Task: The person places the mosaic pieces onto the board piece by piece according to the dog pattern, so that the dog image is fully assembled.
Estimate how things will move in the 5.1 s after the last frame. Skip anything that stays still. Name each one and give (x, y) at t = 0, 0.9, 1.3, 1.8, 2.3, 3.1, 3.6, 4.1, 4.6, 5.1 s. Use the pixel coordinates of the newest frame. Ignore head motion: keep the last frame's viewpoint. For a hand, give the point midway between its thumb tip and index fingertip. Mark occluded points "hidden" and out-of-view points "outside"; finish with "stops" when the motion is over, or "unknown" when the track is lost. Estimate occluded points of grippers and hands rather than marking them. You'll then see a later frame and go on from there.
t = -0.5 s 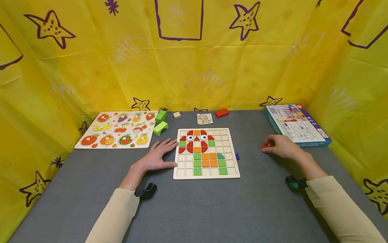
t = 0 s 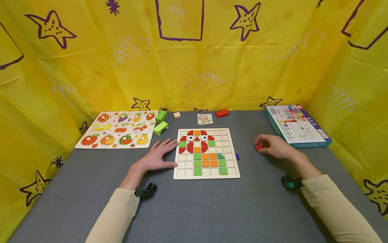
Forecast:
red quarter-circle mosaic piece: (258, 146) (228, 146) (214, 147) stops
right hand: (256, 149) (225, 146) (211, 148) (210, 150) (210, 151) (229, 151) (239, 158) (236, 160) stops

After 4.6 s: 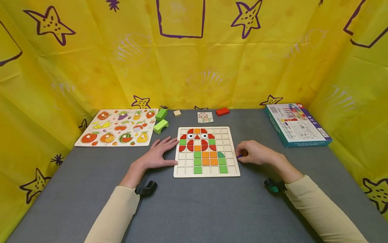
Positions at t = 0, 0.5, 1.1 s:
blue mosaic piece: (239, 157) (238, 155) (228, 155)
right hand: (237, 160) (235, 158) (226, 158)

